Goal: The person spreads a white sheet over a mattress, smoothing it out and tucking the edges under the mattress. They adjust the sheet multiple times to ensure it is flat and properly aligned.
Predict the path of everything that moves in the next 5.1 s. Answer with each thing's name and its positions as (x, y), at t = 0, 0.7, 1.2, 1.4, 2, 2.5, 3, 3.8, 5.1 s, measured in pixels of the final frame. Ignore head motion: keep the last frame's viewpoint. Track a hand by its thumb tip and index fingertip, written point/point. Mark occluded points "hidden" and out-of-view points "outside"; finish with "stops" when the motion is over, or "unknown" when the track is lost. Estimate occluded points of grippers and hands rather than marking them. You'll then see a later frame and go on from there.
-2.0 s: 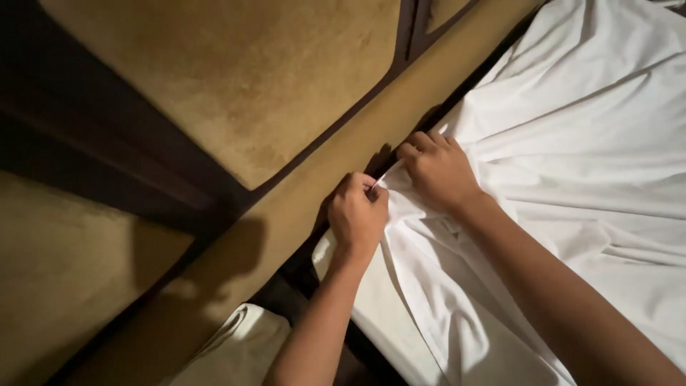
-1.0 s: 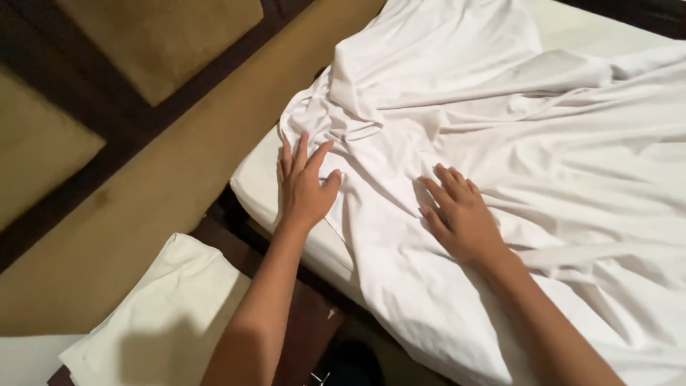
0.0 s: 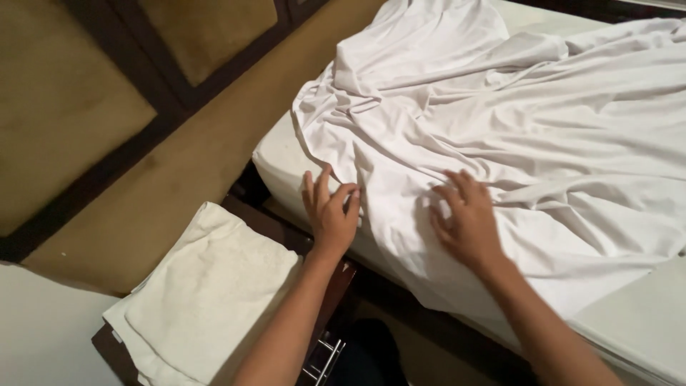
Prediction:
white bed sheet: (514, 139) (509, 132) (510, 134) (507, 133) (494, 134) (483, 132) (465, 124) (404, 120) (410, 120)
left hand: (357, 194)/(356, 192) (374, 195)/(382, 178) (408, 179)/(410, 167) (397, 173)/(398, 168) (372, 229)/(356, 226) (383, 233)/(376, 237) (348, 225)/(349, 228) (301, 242)/(297, 242) (326, 236)/(328, 232)
right hand: (433, 209)/(436, 191) (447, 185)/(447, 179) (435, 195)/(449, 191) (454, 195)/(461, 196) (399, 189)/(400, 179) (384, 193)/(372, 182) (368, 181)/(361, 169) (343, 152)/(330, 155) (360, 175)/(352, 168)

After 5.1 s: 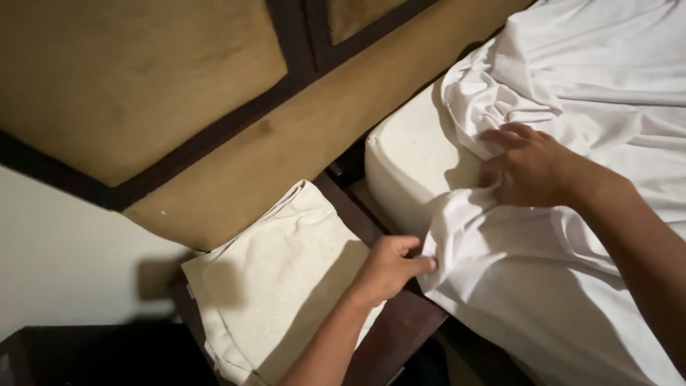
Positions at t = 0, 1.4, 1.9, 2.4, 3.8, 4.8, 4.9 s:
white bed sheet: (611, 155) (613, 151) (614, 151) (615, 149) (596, 151) (550, 144) (545, 146)
left hand: (435, 263)/(436, 256) (471, 269)/(457, 245) (433, 237)/(429, 234) (480, 281)/(484, 274) (428, 194)/(423, 185) (343, 150)/(337, 157) (348, 159)/(340, 162)
right hand: (495, 199)/(484, 185) (513, 216)/(500, 204) (491, 207)/(488, 183) (529, 262)/(504, 195) (433, 159)/(434, 153) (383, 114)/(377, 105) (380, 126)/(376, 115)

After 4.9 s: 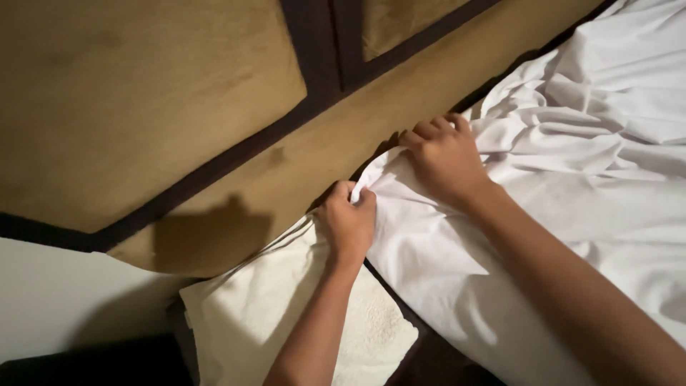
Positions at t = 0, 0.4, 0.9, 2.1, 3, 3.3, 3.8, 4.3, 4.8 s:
white bed sheet: (595, 177) (654, 188) outside stops
left hand: (367, 189)/(357, 191) (399, 193)/(373, 164) (626, 275)/(629, 224) outside outside outside outside outside outside
right hand: (408, 156)/(404, 143) (511, 172)/(515, 125) outside outside outside outside outside outside outside

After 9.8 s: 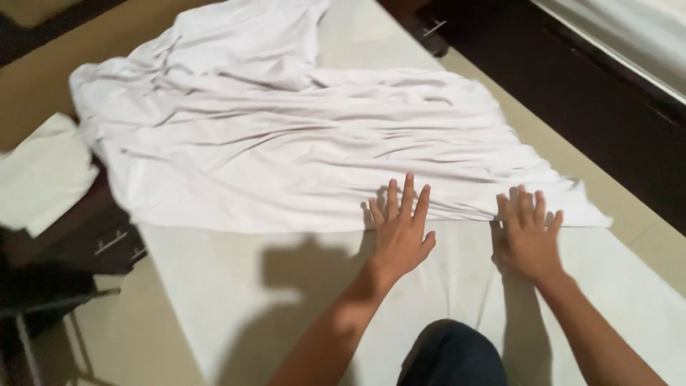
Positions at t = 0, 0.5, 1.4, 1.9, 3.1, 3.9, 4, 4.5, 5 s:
white bed sheet: (311, 134) (314, 144) (324, 140) (335, 144) (335, 152) (343, 148) (345, 150) (337, 152) (333, 154)
left hand: (432, 234)/(427, 188) (459, 212)/(465, 173) (388, 242)/(400, 215) (351, 275)/(354, 237) (436, 274)/(446, 247) (431, 323)/(429, 286) (446, 328)/(432, 274) (507, 313)/(491, 247) (478, 286)/(493, 262)
right hand: (497, 246)/(500, 193) (513, 220)/(518, 178) (477, 267)/(468, 239) (423, 282)/(416, 251) (496, 288)/(493, 258) (500, 330)/(501, 283) (514, 328)/(513, 277) (534, 286)/(526, 243) (530, 295)/(530, 270)

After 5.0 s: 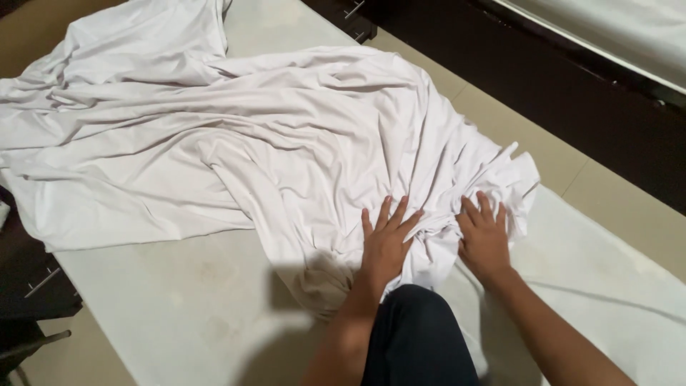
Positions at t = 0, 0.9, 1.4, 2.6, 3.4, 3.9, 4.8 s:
white bed sheet: (273, 145) (263, 151) (267, 146) (257, 159) (267, 147) (265, 151) (267, 159)
left hand: (412, 239)/(421, 212) (357, 259)/(359, 231) (406, 230)/(385, 190) (372, 270)/(367, 250) (407, 230)/(385, 181) (388, 213)/(390, 189) (380, 261)/(377, 240)
right hand: (464, 239)/(459, 215) (435, 281)/(435, 244) (451, 208)/(455, 172) (421, 265)/(421, 253) (437, 212)/(444, 175) (440, 198)/(441, 193) (431, 257)/(436, 244)

